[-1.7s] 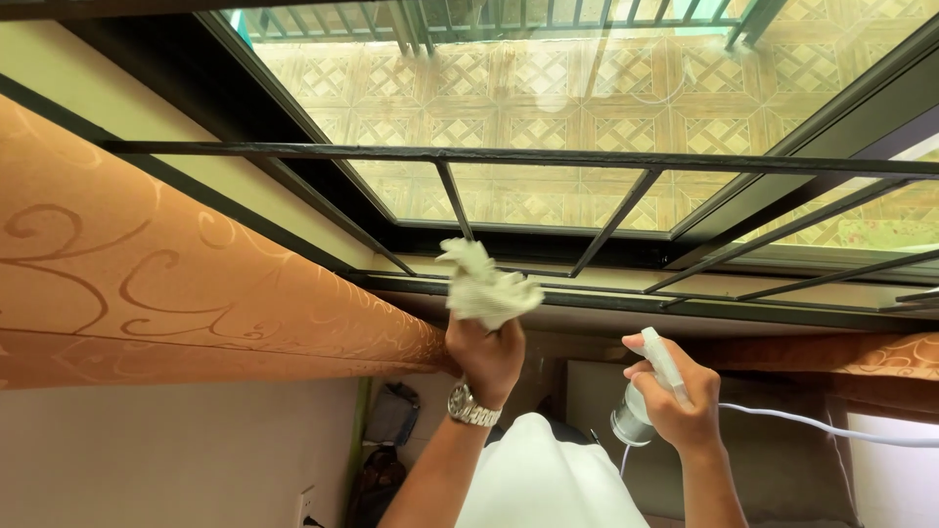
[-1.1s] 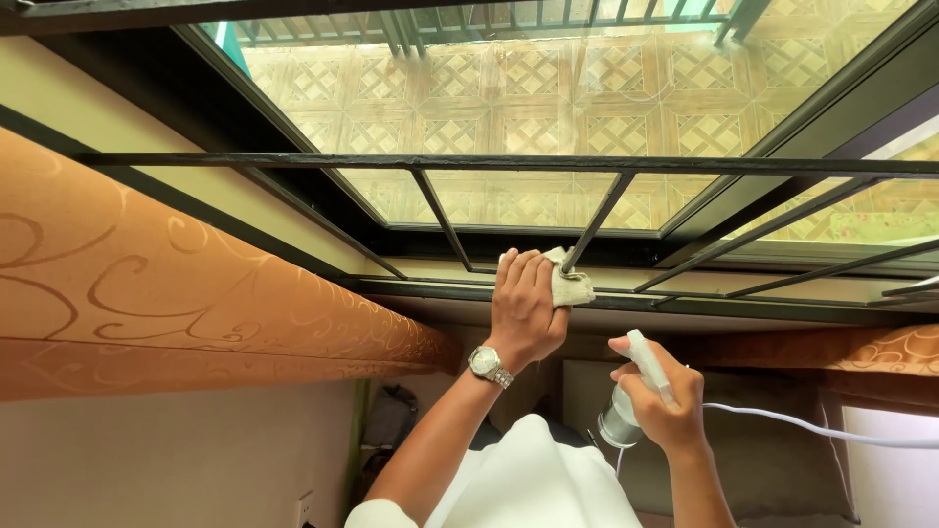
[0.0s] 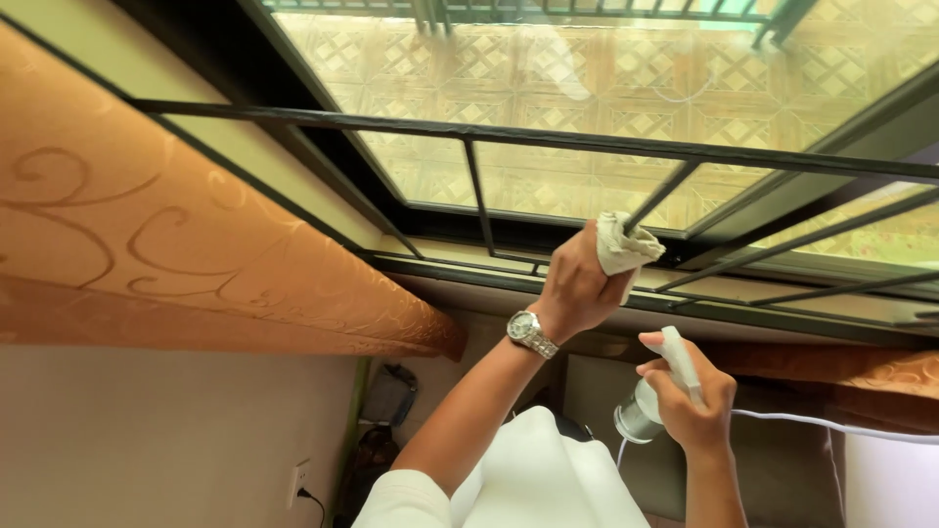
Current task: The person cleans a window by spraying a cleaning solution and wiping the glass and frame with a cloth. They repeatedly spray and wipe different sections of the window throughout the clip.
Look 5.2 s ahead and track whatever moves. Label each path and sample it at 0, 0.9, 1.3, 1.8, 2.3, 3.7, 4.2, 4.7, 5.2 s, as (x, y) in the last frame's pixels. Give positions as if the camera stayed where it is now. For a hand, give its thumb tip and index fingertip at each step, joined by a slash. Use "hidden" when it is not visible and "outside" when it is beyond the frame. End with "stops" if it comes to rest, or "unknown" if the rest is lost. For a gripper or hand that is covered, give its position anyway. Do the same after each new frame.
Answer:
pale cleaning cloth: (625, 246) (515, 305) (386, 281) (380, 290) (393, 279) (414, 249) (469, 265) (559, 275) (412, 253)
clear spray bottle with white trigger: (654, 393) (644, 387) (621, 400) (517, 345) (519, 366) (666, 413) (653, 416) (668, 426) (651, 415)
left hand: (635, 259)/(635, 240) (501, 320)/(501, 299) (389, 281)/(382, 287) (387, 291)/(374, 292) (401, 290)/(390, 288) (420, 271)/(399, 245) (474, 294)/(466, 263) (554, 303)/(552, 277) (430, 266)/(406, 252)
right hand: (658, 376)/(645, 340) (649, 369)/(636, 334) (609, 376)/(595, 350) (500, 323)/(488, 305) (497, 347)/(487, 338) (673, 399)/(660, 354) (662, 403)/(651, 359) (676, 409)/(662, 366) (658, 402)/(642, 359)

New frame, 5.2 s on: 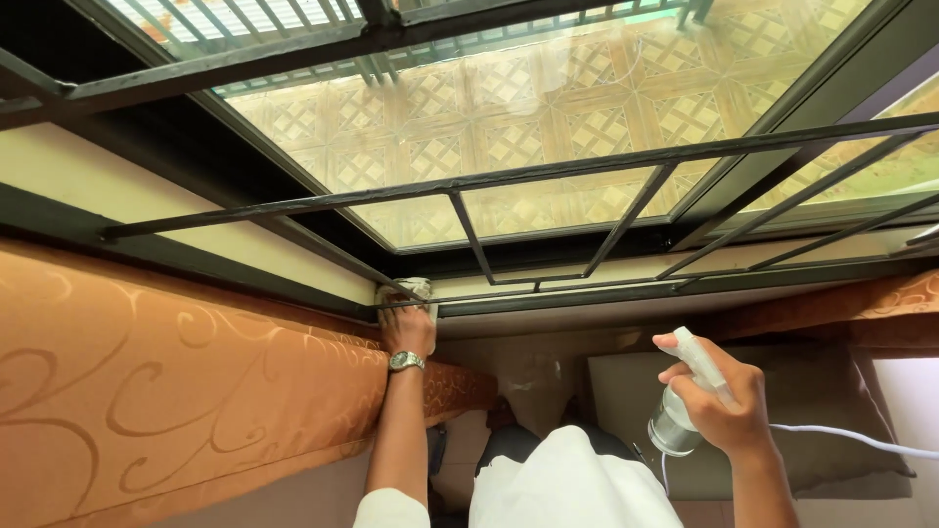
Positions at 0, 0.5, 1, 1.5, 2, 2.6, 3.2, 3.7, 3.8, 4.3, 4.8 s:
pale cleaning cloth: (409, 295) (476, 295) (612, 282) (638, 282) (463, 297) (465, 297) (453, 296) (476, 299) (456, 298) (479, 298) (582, 290)
clear spray bottle with white trigger: (684, 399) (681, 400) (729, 406) (738, 400) (730, 395) (733, 402) (704, 400) (689, 394) (689, 395) (683, 394) (698, 396)
left hand: (430, 304)/(403, 295) (480, 322)/(472, 292) (605, 306)/(607, 280) (618, 304)/(633, 284) (458, 317)/(454, 299) (470, 319)/(461, 296) (456, 313)/(442, 292) (471, 313)/(466, 291) (451, 312)/(448, 298) (480, 322)/(476, 297) (567, 310)/(573, 294)
right hand: (687, 384)/(659, 345) (683, 384)/(659, 348) (730, 390)/(707, 352) (739, 385)/(713, 348) (734, 379)/(708, 338) (741, 385)/(718, 342) (713, 385)/(691, 344) (695, 380)/(673, 339) (697, 379)/(676, 339) (690, 380)/(669, 342) (704, 383)/(682, 344)

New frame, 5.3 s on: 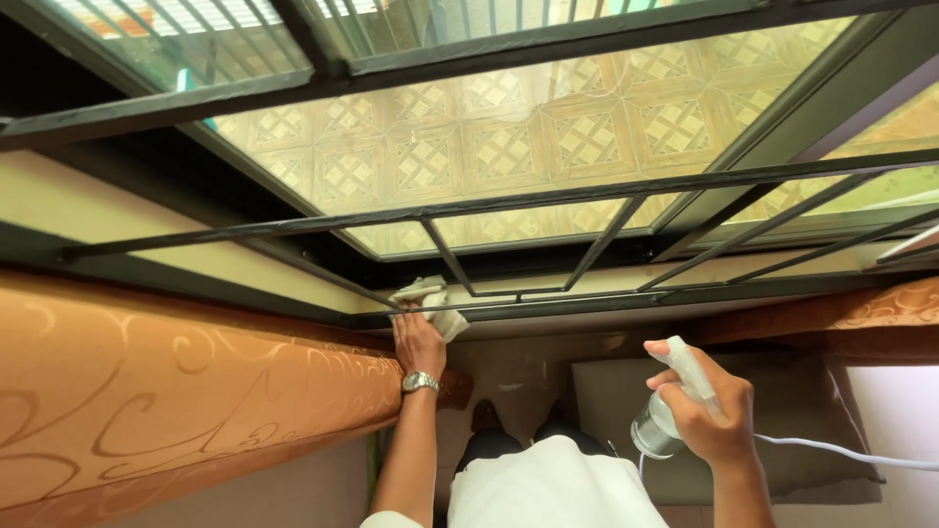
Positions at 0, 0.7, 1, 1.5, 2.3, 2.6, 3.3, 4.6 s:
pale cleaning cloth: (430, 304) (435, 257) (531, 256) (414, 302) (398, 230) (419, 248) (359, 77) (301, 24)
clear spray bottle with white trigger: (668, 405) (685, 418) (684, 422) (677, 410) (676, 405) (679, 405) (661, 397) (646, 392)
left hand: (425, 323)/(414, 302) (461, 278)/(448, 258) (510, 287)/(525, 269) (397, 315)/(399, 308) (416, 228)/(401, 225) (430, 250)/(418, 245) (427, 109)/(428, 74) (377, 57)/(325, 11)
right hand: (673, 389)/(652, 350) (693, 403)/(672, 360) (694, 407)/(673, 364) (683, 394)/(662, 352) (682, 388)/(662, 348) (685, 391)/(664, 353) (669, 380)/(648, 340) (649, 376)/(628, 339)

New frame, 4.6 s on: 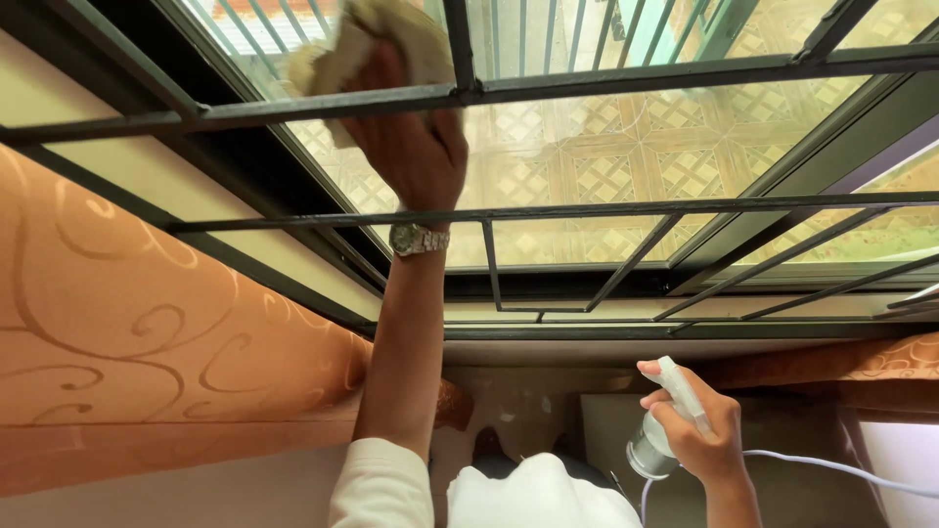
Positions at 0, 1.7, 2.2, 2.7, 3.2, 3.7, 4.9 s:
pale cleaning cloth: (374, 62) (543, 129) (577, 154) (554, 254) (549, 244) (502, 68) (582, 251)
clear spray bottle with white trigger: (660, 422) (675, 458) (664, 444) (681, 468) (684, 473) (660, 449) (686, 463)
left hand: (436, 93)/(395, 52) (547, 150)/(591, 140) (580, 181)/(620, 174) (539, 277)/(579, 273) (549, 255)/(586, 250) (554, 129)/(547, 74) (577, 254)/(615, 249)
right hand: (664, 407)/(644, 369) (680, 444)/(660, 403) (672, 432)/(652, 393) (690, 455)/(677, 414) (692, 459)/(678, 419) (668, 437)/(651, 397) (693, 448)/(677, 407)

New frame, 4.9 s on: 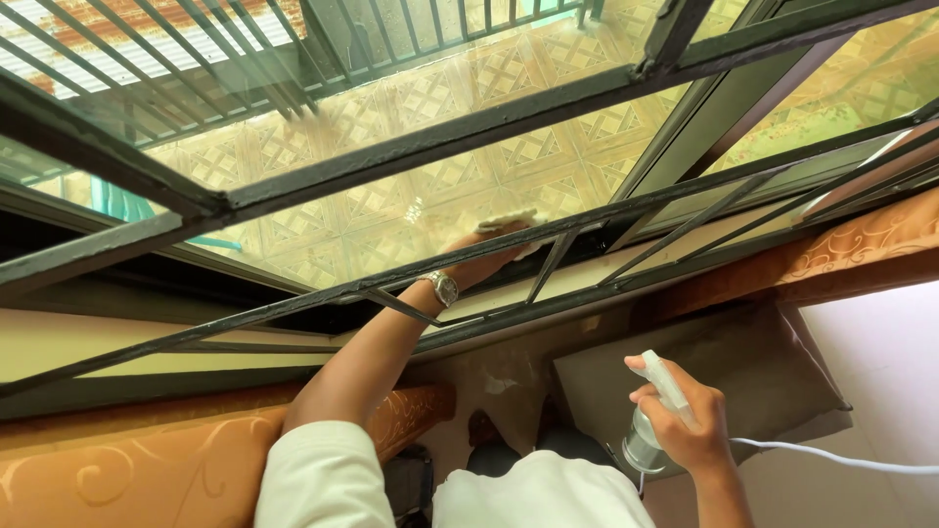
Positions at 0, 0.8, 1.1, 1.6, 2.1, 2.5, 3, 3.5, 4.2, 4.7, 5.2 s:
pale cleaning cloth: (509, 229) (480, 64) (539, 178) (497, 256) (425, 306) (531, 390) (635, 60) (586, 182) (601, 206) (606, 175) (580, 285)
clear spray bottle with white trigger: (650, 417) (630, 399) (628, 404) (654, 420) (671, 400) (709, 398) (722, 399) (741, 387) (752, 403) (713, 404) (670, 430)
left hand: (505, 232)/(540, 219) (505, 103)/(548, 77) (530, 194)/(570, 195) (470, 282)/(500, 265) (409, 325)/(421, 301) (507, 385)/(517, 367) (601, 113)/(642, 73) (585, 219)/(604, 208) (566, 238)/(600, 211) (596, 204)/(623, 180) (558, 325)/(567, 292)
right hand: (653, 401)/(631, 364) (628, 382)/(605, 349) (629, 388)/(606, 354) (655, 400)/(635, 366) (676, 384)/(652, 347) (715, 379)/(694, 342) (727, 381)/(704, 345) (748, 371)/(728, 339) (758, 384)/(738, 349) (721, 386)/(703, 348) (680, 411)/(663, 370)

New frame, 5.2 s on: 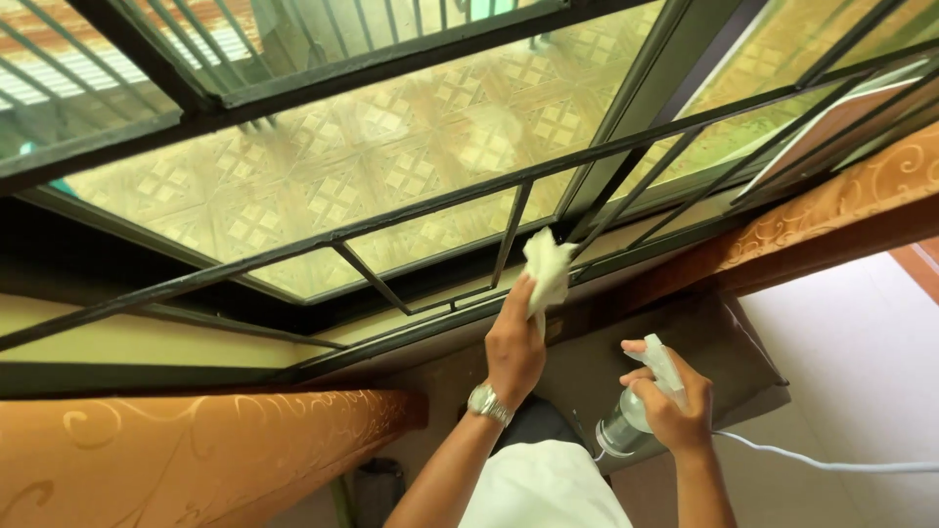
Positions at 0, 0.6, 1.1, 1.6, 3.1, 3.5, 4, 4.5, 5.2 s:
pale cleaning cloth: (546, 271) (450, 393) (385, 374) (316, 423) (373, 393) (357, 381) (342, 352) (348, 332) (388, 312)
clear spray bottle with white trigger: (635, 402) (607, 402) (584, 379) (537, 381) (518, 391) (511, 385) (528, 374) (533, 366) (540, 347)
left hand: (527, 311)/(534, 279) (446, 386)/(445, 365) (375, 382)/(360, 361) (300, 437)/(278, 420) (377, 401)/(363, 395) (358, 384)/(330, 382) (364, 370)/(354, 354) (376, 347)/(355, 326) (413, 332)/(396, 311)
right hand: (643, 383)/(626, 347) (610, 383)/(593, 347) (583, 365)/(559, 332) (519, 374)/(487, 356) (493, 380)/(471, 372) (493, 376)/(465, 366) (509, 365)/(483, 351) (518, 351)/(496, 334) (529, 333)/(507, 313)

